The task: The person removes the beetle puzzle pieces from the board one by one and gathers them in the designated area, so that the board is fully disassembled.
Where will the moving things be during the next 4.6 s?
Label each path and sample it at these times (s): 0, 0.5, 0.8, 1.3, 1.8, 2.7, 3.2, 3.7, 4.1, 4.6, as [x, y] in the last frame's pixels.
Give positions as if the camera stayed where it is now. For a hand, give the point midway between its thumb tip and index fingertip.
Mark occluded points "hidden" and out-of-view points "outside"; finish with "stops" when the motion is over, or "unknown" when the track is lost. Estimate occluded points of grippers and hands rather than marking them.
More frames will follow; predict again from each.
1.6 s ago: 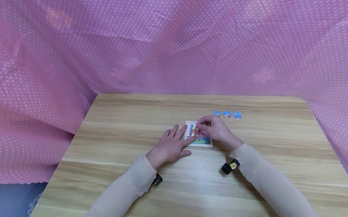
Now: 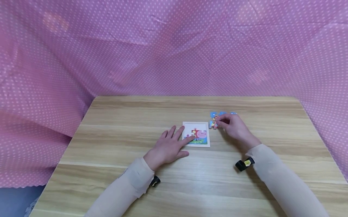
right hand: [214, 122] [214, 121] [214, 121] [214, 124] [214, 124] [206, 123] [199, 125] [193, 129] stops

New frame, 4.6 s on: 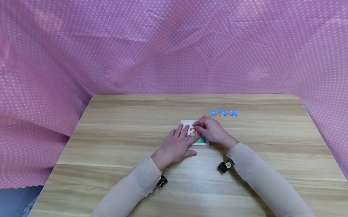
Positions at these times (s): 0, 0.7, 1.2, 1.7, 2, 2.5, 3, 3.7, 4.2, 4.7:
red and yellow puzzle piece: [193, 131] [193, 131] [193, 131] [193, 130] [194, 128] [199, 127] [202, 127] [211, 126] [216, 124] [221, 123]
right hand: [192, 127] [192, 127] [191, 126] [191, 125] [193, 123] [197, 122] [201, 122] [208, 120] [213, 119] [219, 117]

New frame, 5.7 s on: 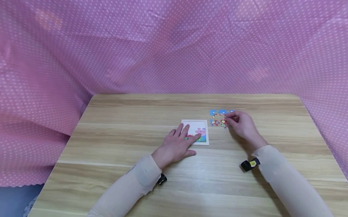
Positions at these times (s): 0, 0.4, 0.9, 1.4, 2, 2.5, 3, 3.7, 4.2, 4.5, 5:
right hand: [223, 119] [222, 123] [222, 123] [222, 122] [206, 125] [197, 128] stops

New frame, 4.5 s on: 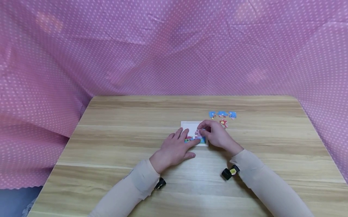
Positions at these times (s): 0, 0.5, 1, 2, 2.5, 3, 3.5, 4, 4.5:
pink puzzle piece: [198, 133] [199, 133] [199, 133] [209, 129] [222, 128] [231, 127] [233, 125] stops
right hand: [196, 130] [196, 130] [196, 130] [207, 126] [221, 126] [230, 124] [231, 122] [231, 122] [230, 124]

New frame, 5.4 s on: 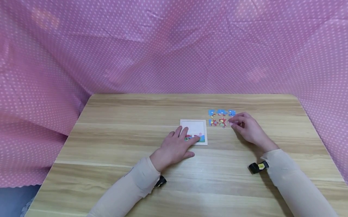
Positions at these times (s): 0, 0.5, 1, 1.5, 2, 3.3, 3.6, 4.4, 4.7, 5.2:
right hand: [228, 123] [232, 122] [231, 123] [230, 122] [229, 123] [197, 130] [191, 131] [187, 133] stops

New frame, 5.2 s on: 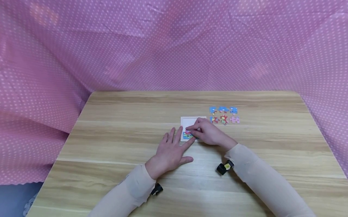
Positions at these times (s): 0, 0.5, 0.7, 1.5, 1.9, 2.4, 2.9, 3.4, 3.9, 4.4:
green and blue corner puzzle piece: [187, 135] [187, 135] [186, 134] [189, 133] [196, 131] [203, 130] [211, 130] [215, 131] stops
right hand: [186, 131] [186, 131] [186, 131] [186, 131] [194, 127] [201, 126] [208, 126] [212, 127] [213, 131] [212, 132]

